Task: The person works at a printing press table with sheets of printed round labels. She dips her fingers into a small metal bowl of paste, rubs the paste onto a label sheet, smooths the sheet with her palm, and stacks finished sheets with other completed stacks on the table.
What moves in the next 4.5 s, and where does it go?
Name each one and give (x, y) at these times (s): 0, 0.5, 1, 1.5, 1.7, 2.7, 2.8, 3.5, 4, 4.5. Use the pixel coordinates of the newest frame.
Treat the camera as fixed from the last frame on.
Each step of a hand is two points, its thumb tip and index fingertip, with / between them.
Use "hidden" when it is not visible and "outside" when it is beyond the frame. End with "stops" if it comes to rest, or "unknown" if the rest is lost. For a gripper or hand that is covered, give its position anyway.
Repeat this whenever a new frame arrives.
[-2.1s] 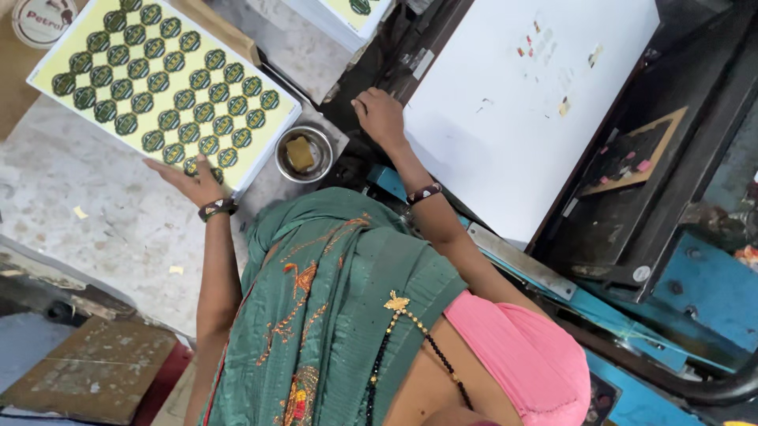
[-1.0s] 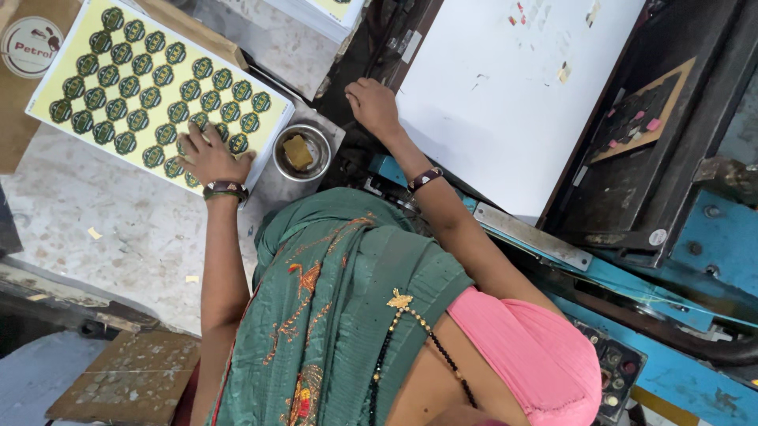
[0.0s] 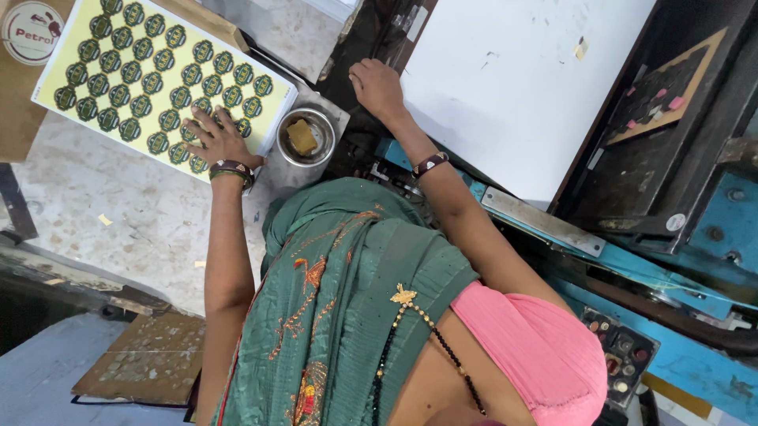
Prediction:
left hand: (266, 161)/(214, 106) (268, 156)/(217, 102) (277, 154)/(226, 100) (277, 153)/(224, 99) (276, 154)/(224, 100) (285, 144)/(238, 93) (286, 144)/(239, 93) (284, 151)/(236, 96) (280, 156)/(233, 99) (273, 159)/(225, 99)
right hand: (348, 74)/(351, 73) (315, 134)/(308, 119) (303, 158)/(305, 119) (309, 136)/(316, 132) (313, 136)/(323, 136) (303, 139)/(284, 112) (297, 140)/(279, 109) (300, 148)/(277, 110) (296, 147)/(274, 111) (294, 150)/(271, 113)

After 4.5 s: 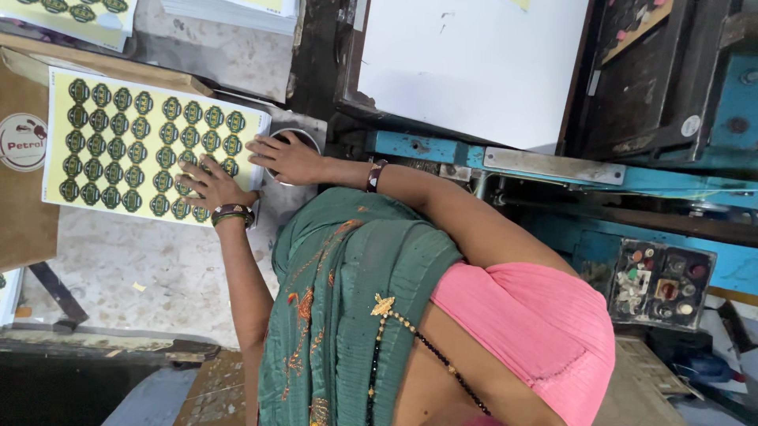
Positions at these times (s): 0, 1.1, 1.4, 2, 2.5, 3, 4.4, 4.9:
left hand: (261, 195)/(198, 156) (240, 206)/(170, 172) (235, 217)/(163, 181) (251, 188)/(188, 149) (263, 172)/(199, 132) stops
right hand: (274, 184)/(240, 158) (251, 197)/(218, 170) (250, 209)/(218, 181) (263, 178)/(232, 157) (269, 164)/(236, 143) stops

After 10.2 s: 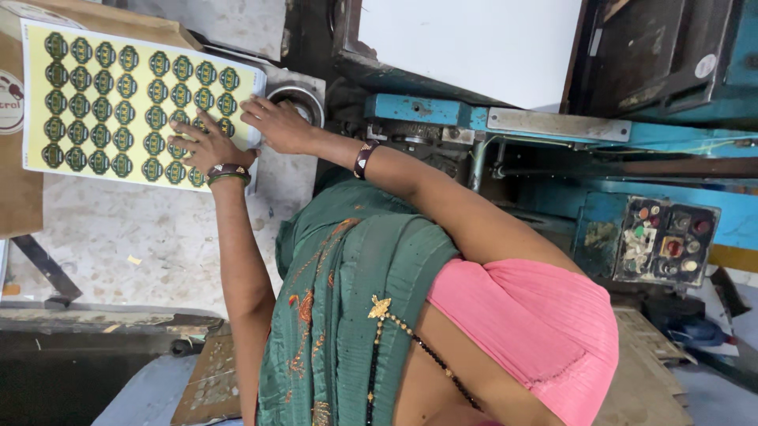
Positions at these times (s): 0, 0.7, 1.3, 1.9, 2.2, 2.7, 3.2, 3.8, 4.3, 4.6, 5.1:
left hand: (259, 154)/(196, 109) (266, 147)/(201, 105) (273, 143)/(209, 101) (268, 142)/(206, 102) (267, 143)/(206, 102) (268, 144)/(206, 103) (267, 145)/(205, 104) (274, 142)/(209, 100) (249, 71)/(227, 49) (250, 59)/(222, 33) (243, 57)/(218, 34)
right hand: (262, 141)/(234, 112) (269, 138)/(240, 110) (277, 137)/(248, 108) (274, 137)/(245, 108) (273, 138)/(244, 107) (272, 138)/(243, 108) (271, 139)/(243, 111) (274, 137)/(249, 107) (297, 100)/(276, 70) (289, 78)/(272, 57) (304, 94)/(288, 75)

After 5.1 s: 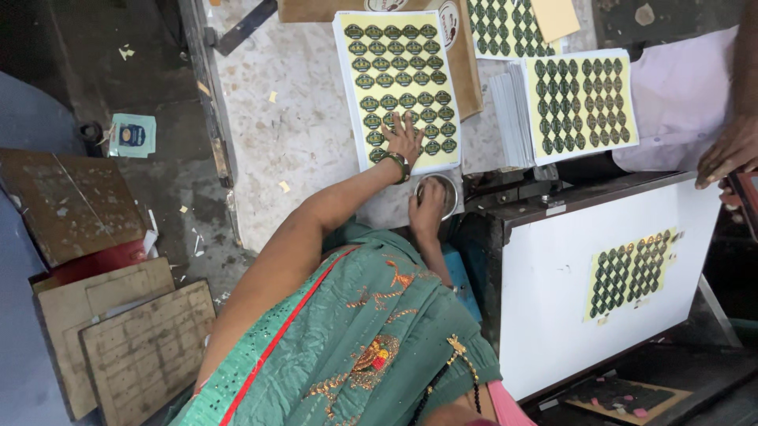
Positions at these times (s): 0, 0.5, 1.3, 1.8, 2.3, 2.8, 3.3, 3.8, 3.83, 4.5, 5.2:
left hand: (419, 142)/(426, 122) (417, 145)/(428, 121) (407, 178)/(422, 126) (413, 171)/(412, 140) (408, 185)/(406, 163) (401, 170)/(403, 166) (408, 155)/(427, 132) (422, 154)/(424, 118) (414, 147)/(414, 113) (349, 169)/(346, 169) (368, 160)/(368, 127)
right hand: (412, 194)/(423, 179) (400, 200)/(423, 179) (400, 194)/(423, 178) (398, 192)/(425, 178) (401, 207)/(415, 187) (398, 197)/(401, 187) (397, 185)/(406, 151) (438, 185)/(412, 167) (434, 188)/(410, 169) (459, 216)/(458, 210) (482, 195)/(481, 190)

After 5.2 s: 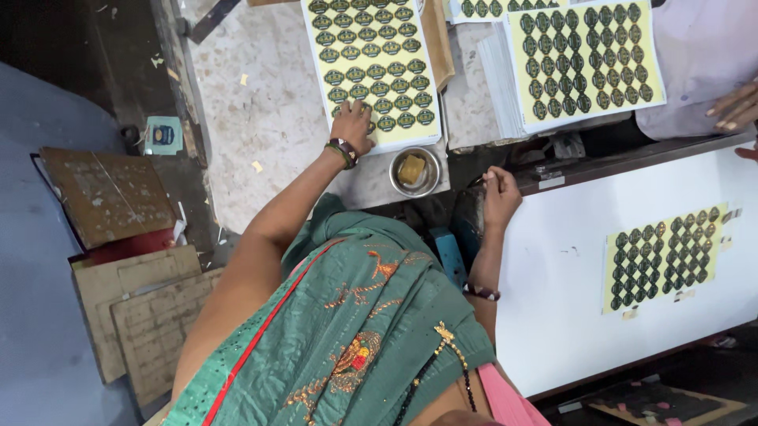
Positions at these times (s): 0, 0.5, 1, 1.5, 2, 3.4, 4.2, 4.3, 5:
left hand: (370, 145)/(367, 110) (369, 148)/(367, 116) (374, 147)/(373, 115) (404, 225)/(400, 231) (392, 228)/(388, 238) (396, 217)/(394, 230) (380, 181)/(376, 199) (380, 180)/(377, 198) (370, 196)/(376, 198)
right hand: (490, 173)/(490, 168) (479, 164)/(480, 167) (475, 165)/(476, 167) (475, 167)/(476, 170) (473, 172)/(474, 174) (473, 168)/(475, 171) stops

